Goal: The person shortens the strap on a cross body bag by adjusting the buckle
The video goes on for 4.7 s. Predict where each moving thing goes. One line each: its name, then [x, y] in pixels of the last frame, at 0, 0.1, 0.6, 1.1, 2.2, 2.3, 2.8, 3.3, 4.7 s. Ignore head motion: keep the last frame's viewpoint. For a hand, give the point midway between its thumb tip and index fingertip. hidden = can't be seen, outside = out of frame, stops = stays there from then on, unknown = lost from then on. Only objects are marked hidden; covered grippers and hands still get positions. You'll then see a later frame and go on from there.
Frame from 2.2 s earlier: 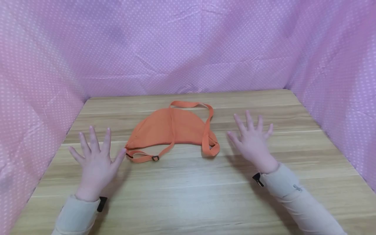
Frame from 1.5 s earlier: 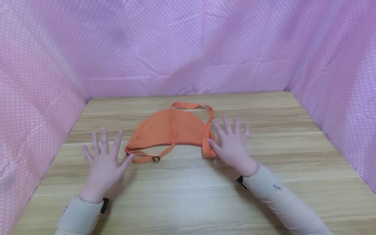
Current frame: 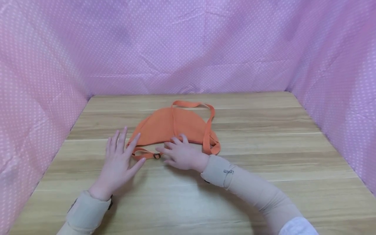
orange cross body bag with strap: [173, 127] [174, 127] [174, 127] [176, 126] [180, 126] stops
left hand: [140, 147] [140, 147] [145, 148] [152, 149] [153, 148] [154, 148] [154, 149] stops
right hand: [157, 157] [159, 157] [160, 150] [161, 144] [160, 142] [160, 143] [161, 144] [155, 149] [158, 147]

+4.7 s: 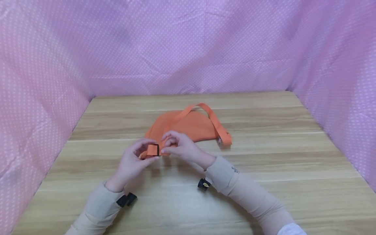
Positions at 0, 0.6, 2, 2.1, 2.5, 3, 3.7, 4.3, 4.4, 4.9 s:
left hand: [155, 152] [154, 155] [156, 153] [155, 149] [154, 145] [151, 147] [151, 147] [149, 151] [147, 152] [133, 153]
right hand: [159, 147] [158, 147] [157, 155] [157, 152] [157, 148] [161, 144] [160, 144] [162, 143] [162, 142] [167, 140]

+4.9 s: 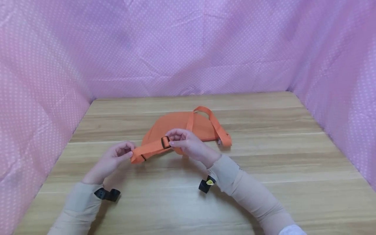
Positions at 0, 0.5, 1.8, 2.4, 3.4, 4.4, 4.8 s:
left hand: [132, 154] [133, 151] [156, 151] [154, 154] [157, 158] stops
right hand: [166, 141] [167, 141] [157, 147] [167, 150] [161, 153] [168, 151] [166, 152]

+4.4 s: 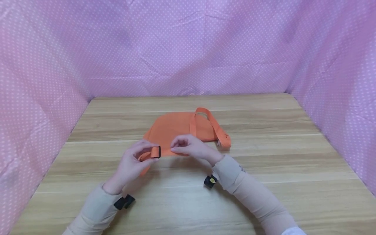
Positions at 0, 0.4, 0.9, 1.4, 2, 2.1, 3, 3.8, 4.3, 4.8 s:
left hand: [155, 155] [156, 156] [154, 154] [156, 155] [158, 159] [157, 158] [160, 157] [156, 150] [150, 150] [151, 153]
right hand: [168, 151] [166, 152] [163, 149] [162, 150] [163, 151] [165, 151] [163, 152] [159, 151] [165, 143] [165, 141]

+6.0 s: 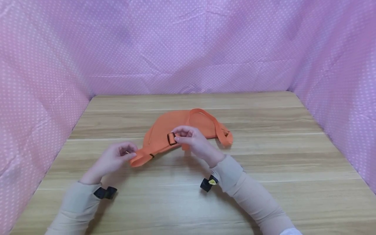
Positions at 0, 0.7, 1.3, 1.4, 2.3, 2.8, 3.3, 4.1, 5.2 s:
left hand: [134, 156] [128, 150] [153, 146] [156, 147] [155, 151] [157, 155] stops
right hand: [171, 137] [170, 140] [160, 143] [159, 143] [163, 145] [169, 153] [168, 151] [162, 151] [172, 151]

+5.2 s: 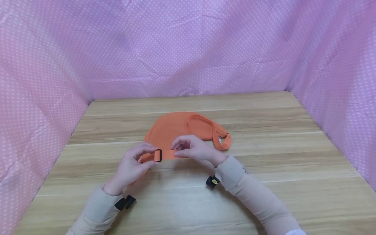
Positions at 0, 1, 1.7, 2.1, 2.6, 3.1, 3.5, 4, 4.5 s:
right hand: [170, 153] [162, 153] [169, 153] [167, 153] [163, 153] [162, 152] [163, 152] [162, 146] [164, 145]

